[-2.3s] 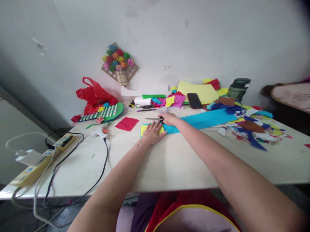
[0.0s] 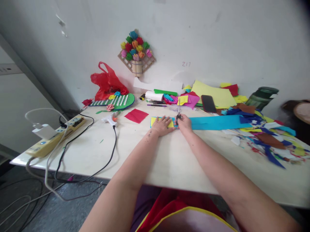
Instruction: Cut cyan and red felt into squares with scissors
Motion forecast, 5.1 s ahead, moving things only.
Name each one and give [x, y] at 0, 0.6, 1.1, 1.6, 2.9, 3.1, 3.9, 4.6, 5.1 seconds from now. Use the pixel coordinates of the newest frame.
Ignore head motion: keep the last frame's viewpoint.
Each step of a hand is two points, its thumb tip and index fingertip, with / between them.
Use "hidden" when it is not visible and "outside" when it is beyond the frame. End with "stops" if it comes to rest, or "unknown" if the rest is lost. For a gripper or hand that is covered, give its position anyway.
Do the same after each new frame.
right hand: [176, 117]/[176, 115] [176, 117]/[176, 115] [176, 118]/[175, 116] [175, 118]/[175, 116] [173, 118]/[173, 117] [173, 118]/[173, 117] [178, 109]/[178, 108] [171, 114]/[171, 113] [171, 114]/[171, 113]

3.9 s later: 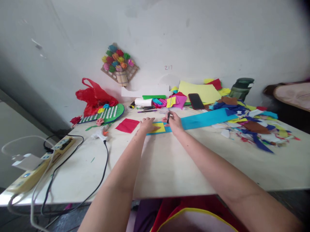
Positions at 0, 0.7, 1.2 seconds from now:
black-handled scissors: [169, 114] [164, 118] [163, 117]
left hand: [160, 127]/[155, 118] [140, 122]/[139, 122] [148, 130]/[142, 131]
right hand: [166, 113]/[166, 112] [161, 119]/[161, 117] [161, 119]/[161, 118]

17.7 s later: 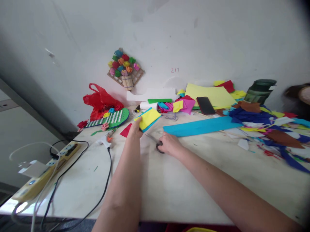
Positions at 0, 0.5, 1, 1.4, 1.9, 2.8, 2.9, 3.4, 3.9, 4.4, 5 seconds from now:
yellow rectangular template: [148, 119] [162, 124] [166, 124] [167, 124] [165, 125] [168, 129] [169, 128] [181, 108] [180, 106] stops
small cyan felt rectangle: [150, 124] [163, 132] [167, 133] [167, 133] [166, 133] [166, 136] [165, 135] [160, 123] [161, 123] [175, 116] [179, 118]
left hand: [142, 117]/[144, 116] [157, 120]/[158, 119] unknown
right hand: [159, 146]/[161, 145] [170, 123]/[168, 124] [175, 123]/[174, 123] [174, 123]/[175, 117] [176, 123]/[174, 117] [173, 130]/[176, 128] [174, 128]/[176, 127] [185, 113]/[185, 113] unknown

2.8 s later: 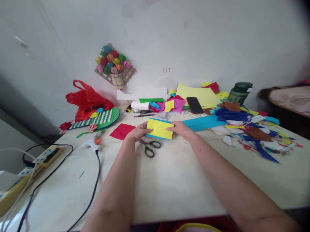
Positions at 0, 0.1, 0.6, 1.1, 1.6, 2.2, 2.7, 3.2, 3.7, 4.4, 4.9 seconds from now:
yellow rectangular template: [160, 129] [160, 128] [172, 108] [172, 106] stops
small cyan felt rectangle: [158, 136] [156, 135] [151, 123] [152, 123] [167, 116] [171, 117] [170, 117] [165, 122] [163, 123] [161, 125] [161, 125]
left hand: [154, 130]/[156, 123] [154, 127]/[156, 122] [149, 124]/[149, 121] [150, 123]/[149, 119] [152, 117]/[152, 119] [158, 127]/[156, 130] [162, 125]/[157, 126] [153, 125]/[154, 122] [147, 120]/[153, 121] [145, 119]/[153, 121] [153, 122]/[154, 121]
right hand: [165, 129]/[167, 128] [165, 128]/[168, 127] [176, 113]/[176, 113] unknown

